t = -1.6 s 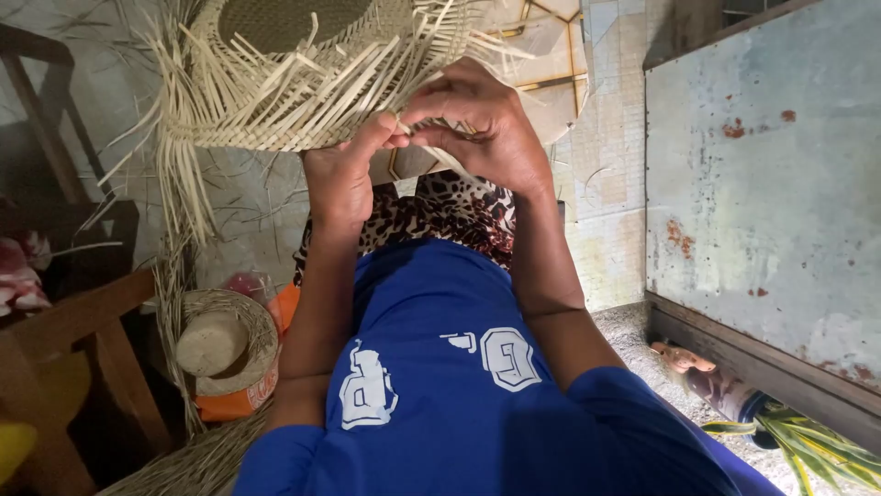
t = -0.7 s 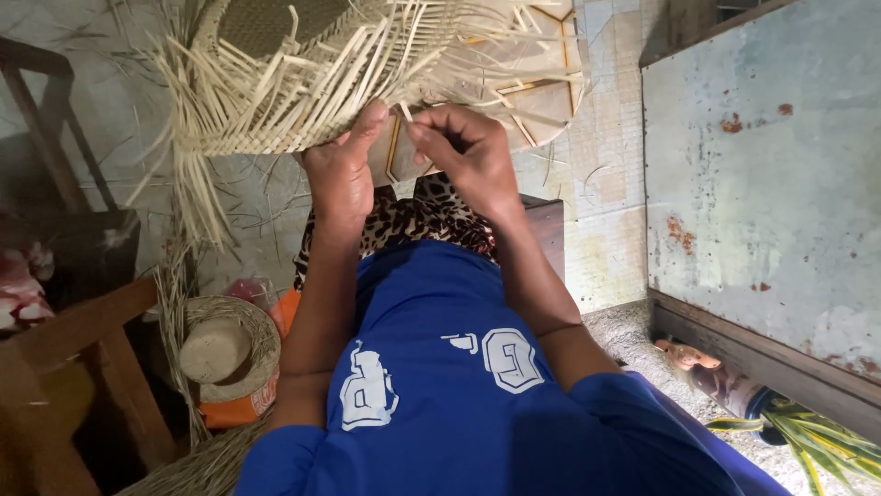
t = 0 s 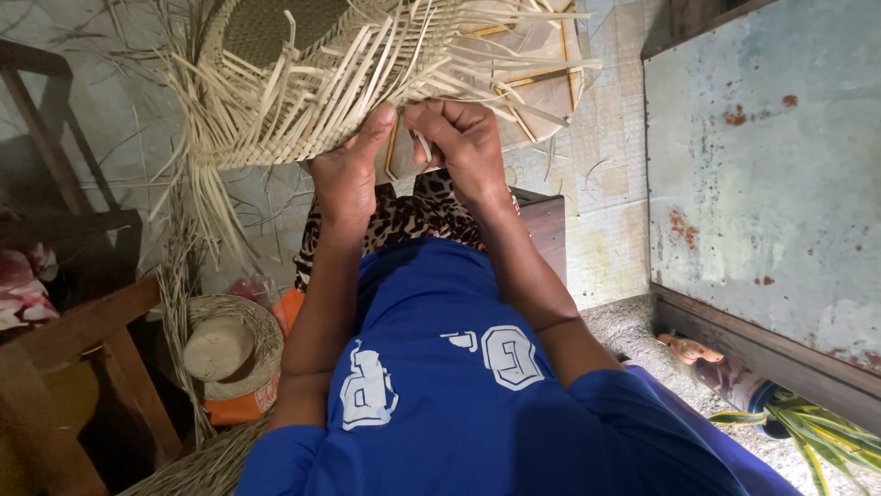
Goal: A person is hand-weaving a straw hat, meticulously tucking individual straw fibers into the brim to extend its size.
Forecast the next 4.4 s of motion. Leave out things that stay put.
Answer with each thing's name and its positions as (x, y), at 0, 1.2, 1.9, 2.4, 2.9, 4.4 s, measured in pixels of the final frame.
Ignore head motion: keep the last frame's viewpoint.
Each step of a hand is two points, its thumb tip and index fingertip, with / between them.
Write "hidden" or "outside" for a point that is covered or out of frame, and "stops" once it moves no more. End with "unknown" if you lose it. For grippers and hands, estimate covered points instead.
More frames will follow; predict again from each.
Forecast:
unfinished woven straw hat: (317, 62) (329, 71) (317, 66) (318, 66) (312, 61) (298, 62)
left hand: (399, 133)/(365, 104) (409, 116)/(405, 112) (401, 129)/(408, 141) (401, 127)/(404, 168) (393, 124)/(406, 119) (390, 130)/(366, 107)
right hand: (410, 112)/(401, 121) (423, 97)/(419, 120) (451, 89)/(447, 61) (466, 51)/(449, 36) outside/(490, 1) (436, 150)/(436, 153)

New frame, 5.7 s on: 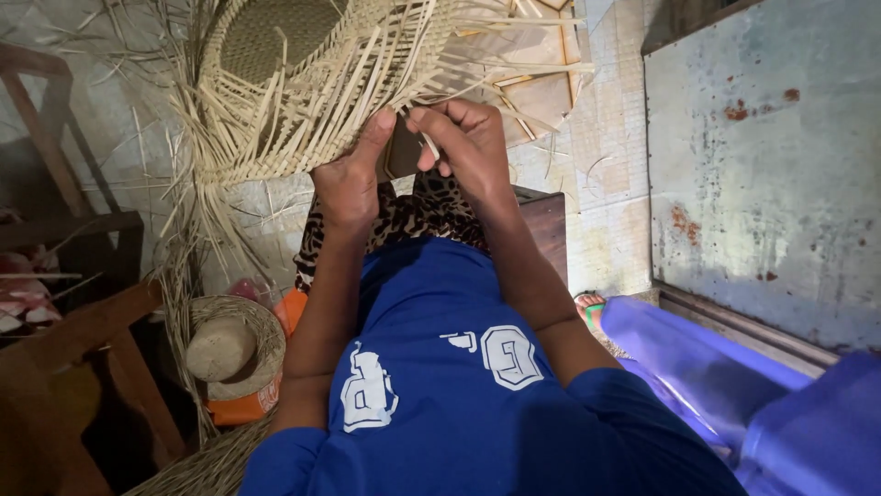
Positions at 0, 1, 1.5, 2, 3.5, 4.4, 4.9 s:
unfinished woven straw hat: (314, 74) (321, 71) (321, 68) (319, 67) (299, 73) (279, 38) (285, 27)
left hand: (397, 125)/(389, 123) (399, 113)/(398, 125) (400, 107)/(408, 120) (396, 134)/(404, 129) (384, 124)/(408, 130) (342, 80)/(300, 62) (438, 9)/(443, 43)
right hand: (417, 110)/(408, 125) (423, 102)/(411, 114) (425, 98)/(418, 106) (432, 95)/(444, 101) (438, 40)/(433, 53) (432, 52)/(425, 65) (525, 43)/(530, 41)

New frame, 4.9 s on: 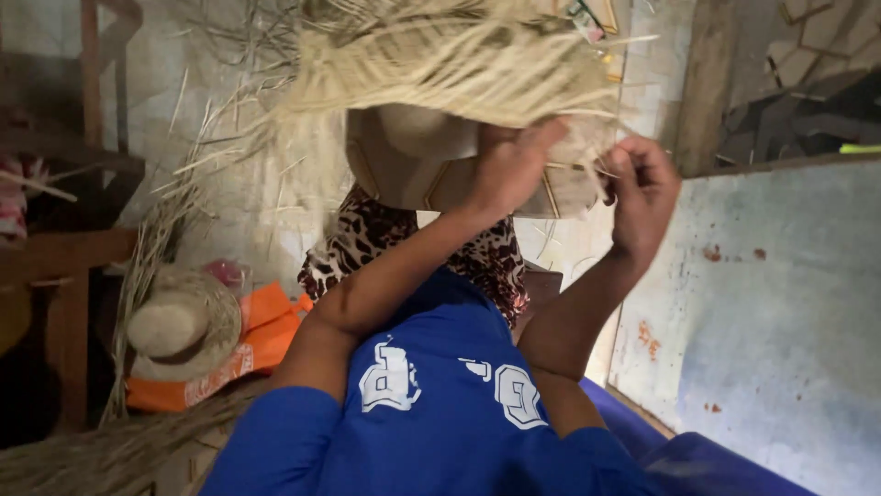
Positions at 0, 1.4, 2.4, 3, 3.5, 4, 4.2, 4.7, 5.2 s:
unfinished woven straw hat: (440, 66) (512, 101) (513, 110) (510, 109) (512, 108) (518, 105) (517, 105) (519, 111) (518, 118)
left hand: (585, 102)/(556, 125) (509, 146)/(469, 165) (506, 158)/(482, 165) (510, 159)/(466, 163) (519, 150)/(506, 165) (521, 148)/(512, 157) (521, 150)/(513, 157) (528, 160)/(521, 171) (541, 172)/(537, 167)
right hand: (614, 149)/(617, 149) (512, 171)/(515, 156) (506, 185)/(507, 178) (511, 173)/(504, 173) (517, 170)/(513, 165) (522, 170)/(515, 167) (521, 166)/(511, 167) (532, 169)/(522, 170) (537, 172)/(535, 172)

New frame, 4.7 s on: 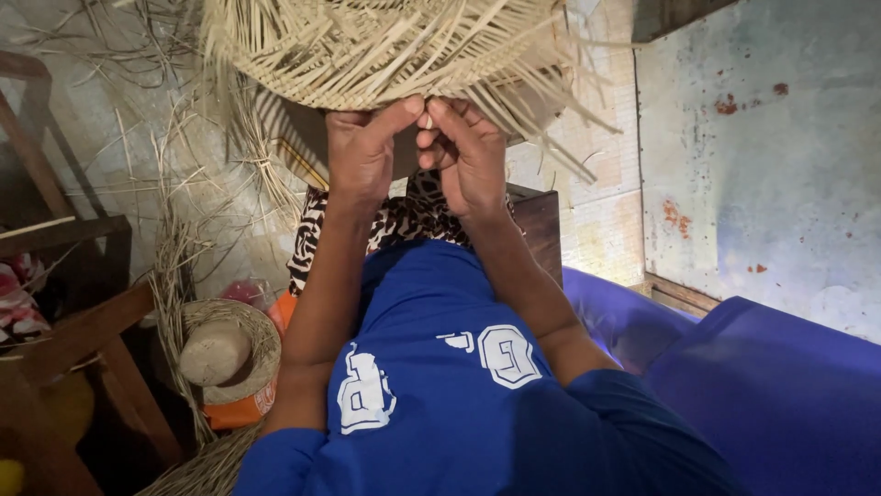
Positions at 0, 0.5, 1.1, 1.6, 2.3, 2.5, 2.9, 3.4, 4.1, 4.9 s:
unfinished woven straw hat: (385, 45) (386, 55) (382, 55) (382, 53) (340, 25) (334, 23) (331, 22) (337, 28) (330, 27) (343, 29)
left hand: (419, 101)/(414, 119) (441, 110)/(434, 105) (433, 107)/(432, 102) (440, 111)/(434, 114) (389, 118)/(373, 172) (377, 113)/(353, 160) (369, 109)/(319, 155) (354, 106)/(357, 135) (332, 97)/(304, 113) (321, 108)/(317, 104)
right hand: (435, 107)/(426, 111) (436, 111)/(437, 110) (441, 112)/(459, 112) (454, 103)/(477, 91) (422, 106)/(410, 70) (394, 105)/(395, 101) (390, 103)/(379, 93) (450, 78)/(428, 49) (410, 71)/(411, 82) (384, 99)/(366, 86)

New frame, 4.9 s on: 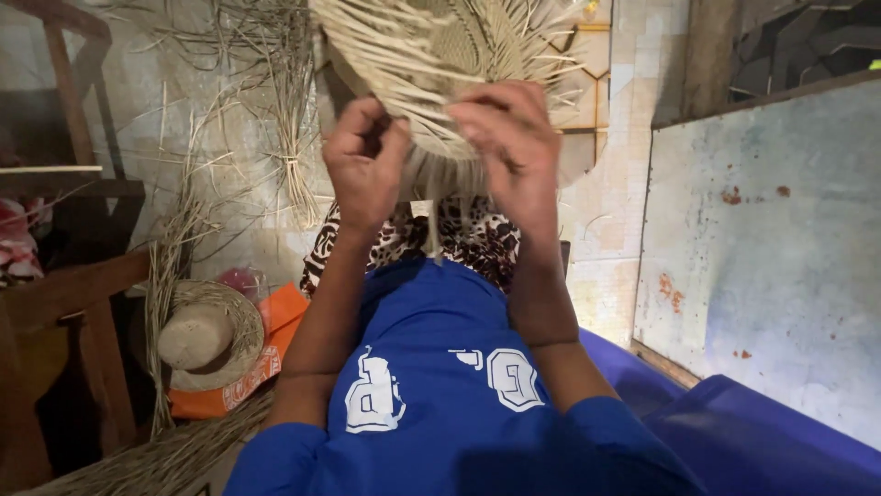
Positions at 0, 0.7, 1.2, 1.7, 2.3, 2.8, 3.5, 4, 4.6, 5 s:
unfinished woven straw hat: (443, 58) (456, 65) (454, 65) (446, 65) (395, 70) (393, 71) (398, 58) (411, 64) (392, 75) (416, 71)
left hand: (404, 119)/(402, 115) (415, 113)/(402, 118) (398, 105)/(393, 119) (389, 103)/(380, 125) (465, 157)/(468, 160) (450, 173)/(447, 180) (453, 142)/(457, 143) (486, 151)/(497, 155) (376, 188)/(383, 232) (462, 142)/(469, 128)
right hand: (466, 123)/(456, 109) (444, 139)/(445, 146) (458, 182)/(459, 183) (518, 132)/(516, 141) (478, 153)/(470, 156) (464, 173)/(466, 172) (470, 134)/(471, 141) (532, 103)/(525, 104) (499, 152)/(487, 135) (580, 150)/(587, 151)

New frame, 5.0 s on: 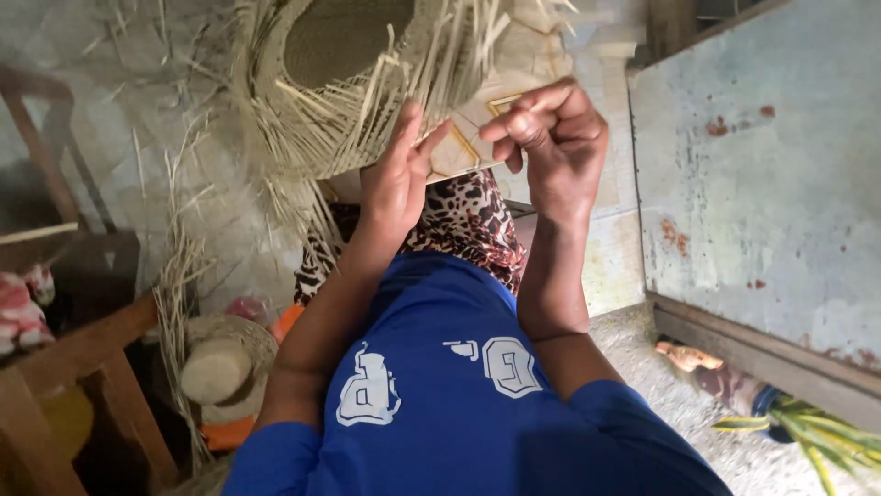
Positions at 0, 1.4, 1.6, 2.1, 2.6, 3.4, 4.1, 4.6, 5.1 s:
unfinished woven straw hat: (347, 69) (392, 57) (397, 56) (403, 59) (408, 57) (401, 67) (412, 67) (423, 67) (425, 67)
left hand: (411, 130)/(413, 115) (463, 141)/(462, 118) (467, 143)/(462, 115) (471, 143)/(469, 120) (461, 139)/(466, 140) (459, 166)/(439, 133) (478, 139)/(449, 98) (483, 131)/(481, 116) (482, 137)/(481, 121)
right hand: (512, 114)/(521, 113) (497, 123)/(487, 128) (498, 124)/(488, 129) (495, 117)/(485, 123) (500, 108)/(487, 118) (499, 121)/(493, 128) (508, 121)/(504, 127) (511, 117)/(503, 125) (517, 118)/(507, 124)

